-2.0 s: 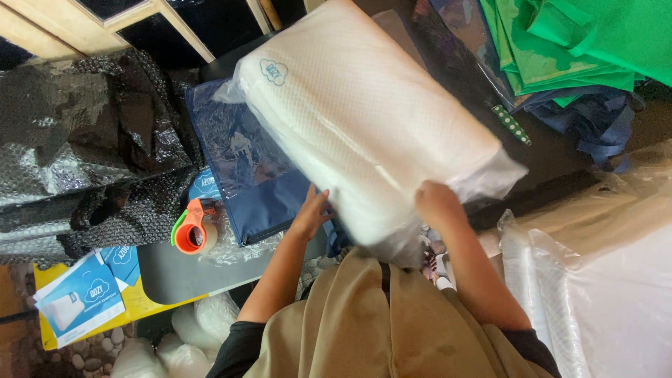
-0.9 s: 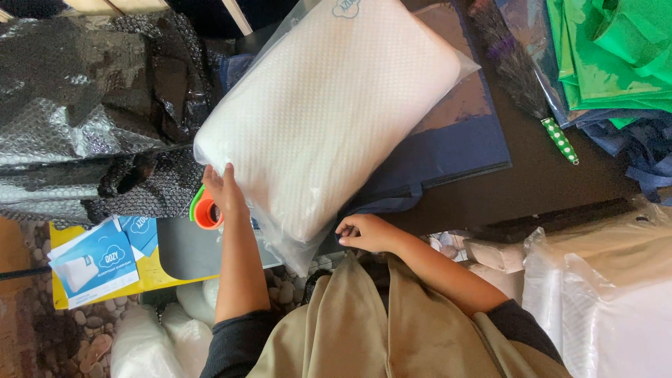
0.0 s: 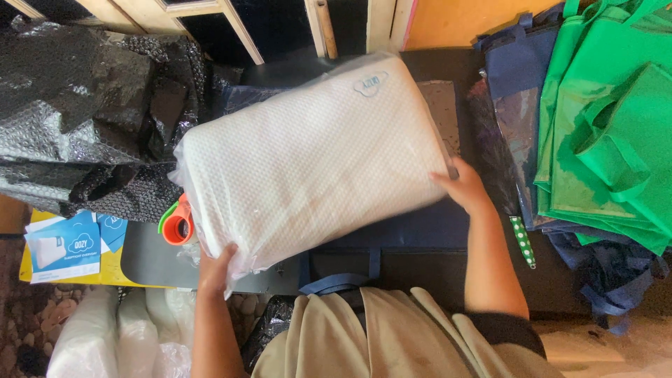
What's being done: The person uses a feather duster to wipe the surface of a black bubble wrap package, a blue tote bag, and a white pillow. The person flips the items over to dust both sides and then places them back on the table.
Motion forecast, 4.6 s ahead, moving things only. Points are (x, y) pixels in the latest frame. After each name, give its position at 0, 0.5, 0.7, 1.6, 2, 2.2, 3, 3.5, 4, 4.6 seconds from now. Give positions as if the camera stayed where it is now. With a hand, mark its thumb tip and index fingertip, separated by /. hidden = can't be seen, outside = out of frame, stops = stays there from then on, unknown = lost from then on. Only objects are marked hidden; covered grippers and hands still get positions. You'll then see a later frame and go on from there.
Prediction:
white pillow in clear plastic wrap: (315, 166) (347, 185) stops
feather duster with green handle: (497, 168) (495, 162) (495, 160) (316, 141) (317, 132) (257, 205) (363, 179) (362, 189) (347, 207) (428, 192)
left hand: (242, 239)/(209, 228) (245, 230)/(222, 229) (247, 246)/(228, 245) (245, 228)/(233, 225) (243, 229)/(234, 224) (242, 230)/(230, 225) (280, 207)/(259, 188) stops
right hand: (427, 174)/(444, 163) (511, 228)/(536, 221) (505, 228)/(531, 214) (371, 200)/(371, 188) (373, 189)/(373, 179) (359, 220)/(355, 210) (451, 216)/(452, 208) (459, 218)/(459, 210) (443, 226)/(441, 218) (506, 244)/(504, 235)

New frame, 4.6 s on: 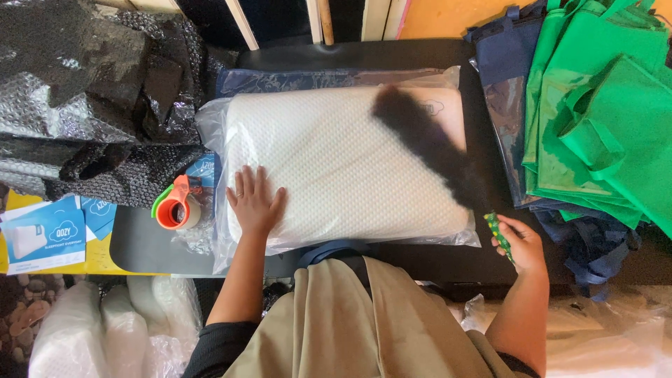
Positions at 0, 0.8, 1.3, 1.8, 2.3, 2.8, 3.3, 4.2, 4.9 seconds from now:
white pillow in clear plastic wrap: (344, 166) (344, 166) (344, 166) (351, 167) (344, 197) (340, 114) (338, 137) (334, 144) (334, 144)
feather duster with green handle: (443, 160) (516, 105) (503, 120) (425, 138) (425, 138) (425, 138) (425, 138) (278, 65) (133, 128)
left hand: (282, 189)/(261, 168) (276, 191)/(261, 171) (252, 198)/(229, 188) (247, 205)/(235, 214) (139, 217)/(142, 187) (242, 169)/(226, 170) (235, 185)/(223, 189) (288, 199)/(278, 171) (288, 203)/(278, 193)
right hand: (500, 223)/(498, 215) (521, 197)/(521, 190) (502, 187)/(501, 181) (463, 207)/(459, 205) (570, 235)/(541, 177) (434, 175)/(455, 172) (450, 190)/(453, 196) (405, 178)/(404, 175) (342, 177)/(339, 168)

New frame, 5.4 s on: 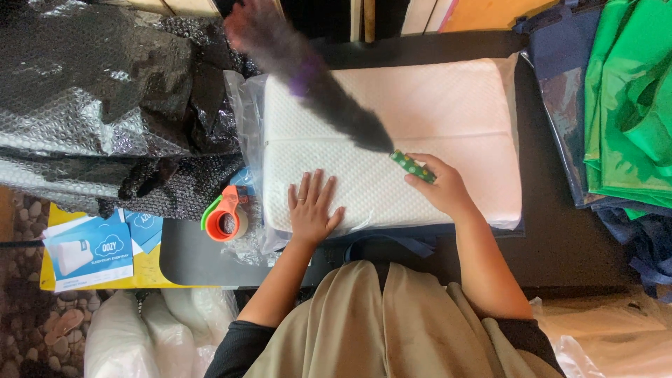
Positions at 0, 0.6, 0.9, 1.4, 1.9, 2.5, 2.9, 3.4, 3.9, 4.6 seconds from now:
feather duster with green handle: (331, 100) (396, 127) (439, 145) (416, 184) (428, 195) (454, 203) (565, 105) (565, 119) (469, 167) (671, 135)
left hand: (343, 207)/(334, 178) (345, 200)/(326, 177) (357, 190)/(327, 165) (351, 190)/(326, 179) (350, 190)/(328, 164) (336, 189)/(325, 166) (355, 193)/(327, 166) (354, 194)/(326, 168) (354, 194)/(327, 168) (277, 142)/(255, 146)
right hand: (403, 177)/(408, 153) (454, 186)/(453, 166) (497, 178)/(489, 165) (492, 182)/(483, 176) (496, 195)/(492, 178) (542, 207)/(531, 195) (586, 188)/(588, 181) (582, 186)/(583, 181) (555, 211)/(544, 200) (569, 164)/(590, 158)

